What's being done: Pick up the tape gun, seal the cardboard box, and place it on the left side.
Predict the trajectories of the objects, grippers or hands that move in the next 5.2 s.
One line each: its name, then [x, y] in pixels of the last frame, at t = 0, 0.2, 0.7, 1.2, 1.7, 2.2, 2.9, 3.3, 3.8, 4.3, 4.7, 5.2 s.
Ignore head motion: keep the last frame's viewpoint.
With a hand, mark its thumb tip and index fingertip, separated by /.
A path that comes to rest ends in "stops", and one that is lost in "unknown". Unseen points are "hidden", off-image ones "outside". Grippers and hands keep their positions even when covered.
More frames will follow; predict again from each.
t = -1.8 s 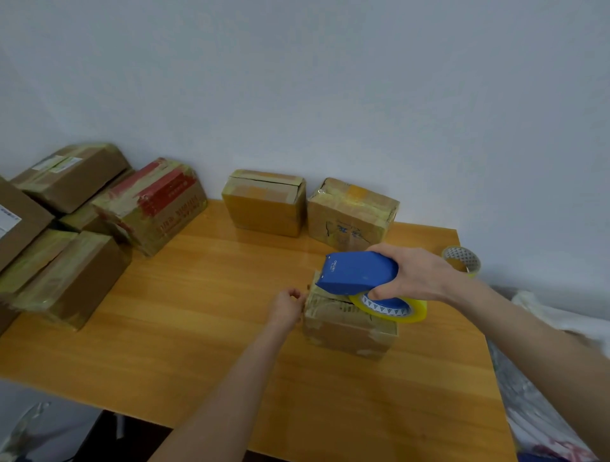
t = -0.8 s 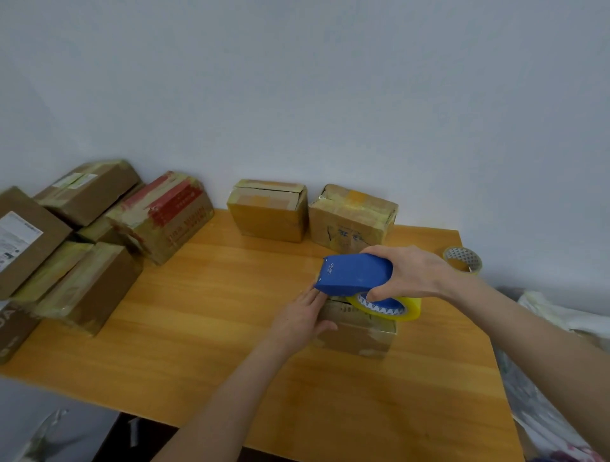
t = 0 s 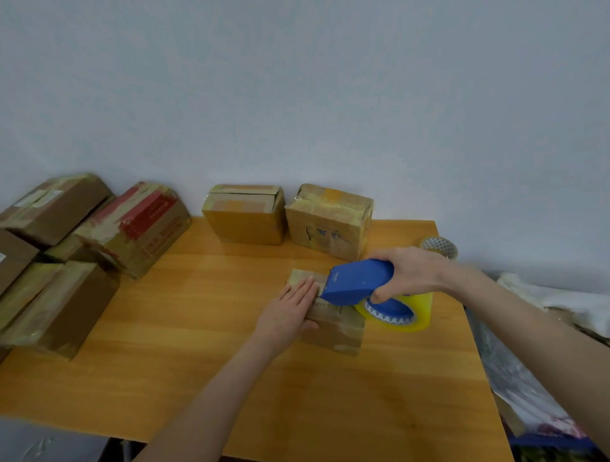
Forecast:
blue tape gun with yellow roll: [377, 293] [370, 291] [390, 304] [390, 301] [403, 310] [402, 316] [400, 327] [411, 335] [411, 295] [402, 266] [397, 255] [386, 269]
small taped cardboard box: [327, 316] [322, 313] [320, 310] [320, 309] [317, 305] [314, 302] [318, 300] [318, 301] [328, 293] [337, 288] [330, 294] [330, 294]
left hand: [320, 320]/[318, 277] [313, 317]/[315, 275] [319, 313]/[312, 279] [334, 311]/[331, 280] [330, 311]/[323, 279] [340, 311]/[342, 283] [341, 310]/[344, 284] [341, 313]/[345, 288] [346, 312]/[347, 277] [328, 316]/[353, 288] [326, 252]/[324, 257] [336, 261]/[342, 268]
right hand: [364, 299]/[358, 267] [353, 293]/[347, 253] [383, 314]/[370, 273] [381, 309]/[372, 268] [401, 323]/[387, 282] [407, 333]/[388, 287] [408, 340]/[391, 296] [405, 341]/[395, 317] [403, 297]/[409, 266] [400, 276]/[393, 237] [409, 266]/[393, 223] [401, 283]/[371, 236]

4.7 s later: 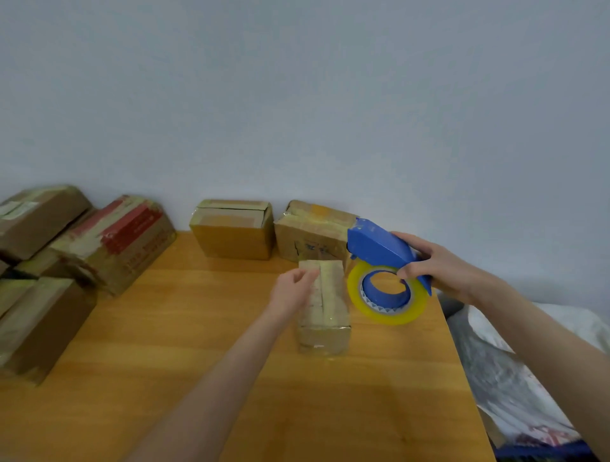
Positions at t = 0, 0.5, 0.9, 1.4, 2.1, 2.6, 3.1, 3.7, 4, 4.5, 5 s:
blue tape gun with yellow roll: [386, 271] [376, 285] [380, 292] [381, 316] [397, 329] [382, 340] [385, 339] [388, 348] [386, 345] [414, 339] [382, 337]
left hand: [318, 268]/[315, 273] [328, 277]/[334, 284] [328, 282]/[328, 289] [306, 304]/[307, 311] [290, 316]/[289, 327] [280, 322]/[271, 311] [324, 339]/[329, 303] [325, 340]/[331, 304] [325, 340]/[331, 303] [325, 339]/[331, 303] [312, 320]/[310, 293]
right hand: [398, 281]/[381, 240] [392, 297]/[361, 252] [393, 301]/[363, 259] [385, 327]/[361, 285] [398, 346]/[375, 304] [383, 353]/[369, 306] [384, 354]/[370, 308] [387, 359]/[371, 316] [379, 355]/[363, 316] [395, 338]/[394, 320] [385, 320]/[386, 328]

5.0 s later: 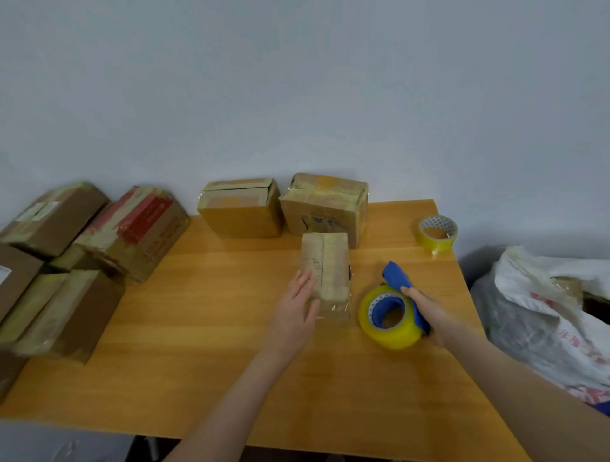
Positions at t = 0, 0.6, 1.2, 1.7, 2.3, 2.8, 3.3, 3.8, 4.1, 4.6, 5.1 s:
blue tape gun with yellow roll: [394, 308] [406, 309] [406, 309] [406, 309] [406, 309] [406, 309] [406, 309] [403, 313] [398, 312] [409, 298] [421, 251]
small taped cardboard box: [326, 273] [323, 272] [321, 280] [320, 278] [321, 279] [319, 282] [324, 288] [337, 286] [338, 287] [343, 291] [346, 287]
left hand: [318, 295]/[315, 268] [321, 287]/[302, 281] [302, 298]/[296, 292] [323, 307]/[295, 275] [284, 305]/[295, 266] [302, 295]/[321, 269] [317, 290]/[291, 261] [338, 319]/[322, 272] [329, 324]/[325, 274] [328, 328]/[330, 277] [348, 308]/[325, 258]
right hand: [397, 289]/[400, 297] [325, 288]/[355, 265] [335, 299]/[346, 271] [324, 303]/[339, 283] [332, 306]/[341, 288] [346, 275]/[342, 263] [341, 284]/[353, 277] [408, 325]/[424, 331] [404, 322]/[421, 318] [400, 296]/[406, 285] [419, 259]/[418, 234]

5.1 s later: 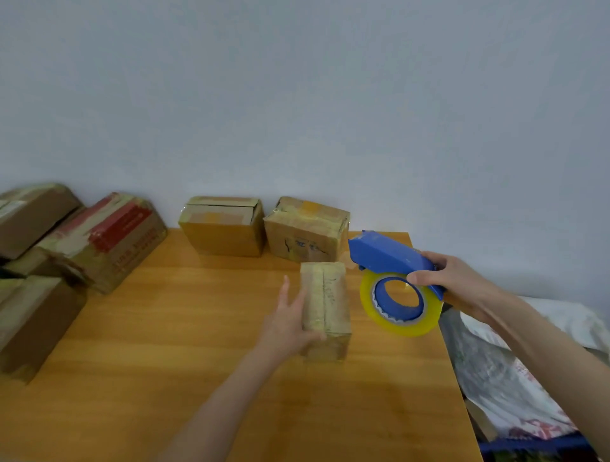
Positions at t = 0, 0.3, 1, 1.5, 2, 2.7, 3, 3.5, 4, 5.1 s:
blue tape gun with yellow roll: [399, 280] [365, 285] [369, 291] [361, 302] [365, 304] [401, 331] [390, 336] [388, 338] [395, 334] [410, 324]
left hand: [324, 331]/[306, 279] [297, 268]/[324, 290] [294, 271]/[315, 295] [310, 285]/[313, 288] [309, 292]/[309, 292] [281, 318]/[280, 323] [284, 323]/[284, 331] [307, 322]/[307, 300] [334, 353]/[332, 311] [343, 358]/[333, 315]
right hand: [396, 287]/[396, 263] [380, 298]/[366, 263] [390, 307]/[373, 274] [376, 329]/[366, 284] [369, 322]/[355, 280] [406, 344]/[390, 305] [392, 352]/[379, 311] [390, 355]/[378, 318] [399, 354]/[379, 305] [399, 325]/[391, 299]

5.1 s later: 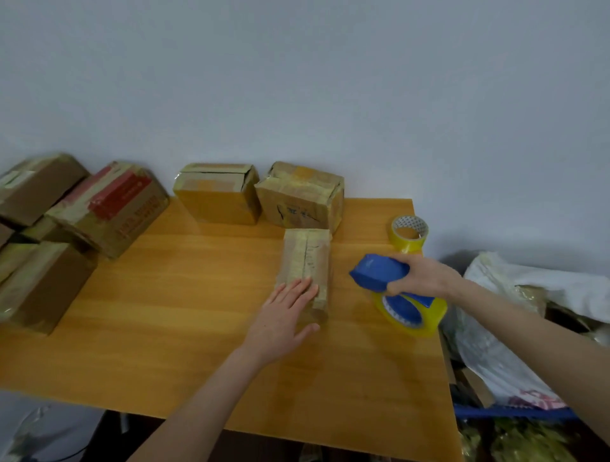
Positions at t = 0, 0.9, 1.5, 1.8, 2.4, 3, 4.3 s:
small taped cardboard box: [305, 272] [309, 272] [311, 271] [311, 272] [313, 269] [311, 267] [174, 229]
left hand: [321, 322]/[317, 281] [303, 276]/[279, 269] [285, 285]/[280, 275] [287, 295]/[281, 279] [304, 292]/[276, 258] [304, 292]/[287, 261] [113, 250]/[103, 239]
right hand: [385, 293]/[382, 267] [322, 280]/[344, 263] [318, 286]/[335, 268] [318, 295]/[333, 264] [313, 290]/[326, 252] [314, 296]/[320, 254] [129, 265]/[159, 232]

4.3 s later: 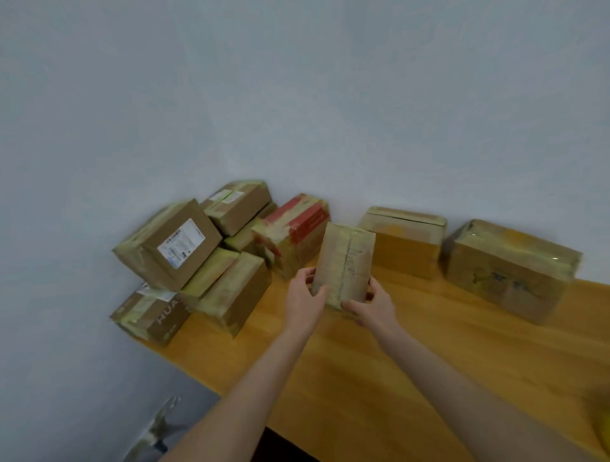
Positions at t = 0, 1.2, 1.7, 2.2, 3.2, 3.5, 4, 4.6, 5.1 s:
blue tape gun with yellow roll: [604, 427] [604, 427] [604, 427] [604, 427] [604, 427] [604, 427] [604, 427] outside outside
small taped cardboard box: [344, 268] [218, 257] [204, 249] stops
cardboard box with black scribbles: [512, 270] [512, 270] [512, 270] [512, 270] [494, 309] [483, 352] [490, 371] [496, 376] [499, 377]
left hand: [325, 282]/[316, 269] [177, 213]/[185, 205] [287, 241]/[291, 229] [447, 270]/[439, 250] [472, 269]/[444, 271] [461, 316]/[436, 331] [516, 372]/[447, 322] [508, 374]/[471, 347] [510, 397]/[488, 331]
right hand: [339, 300]/[361, 273] [189, 233]/[215, 232] [304, 250]/[328, 234] [499, 287]/[530, 273] [555, 309]/[567, 322] [564, 360]/[579, 374] outside outside outside

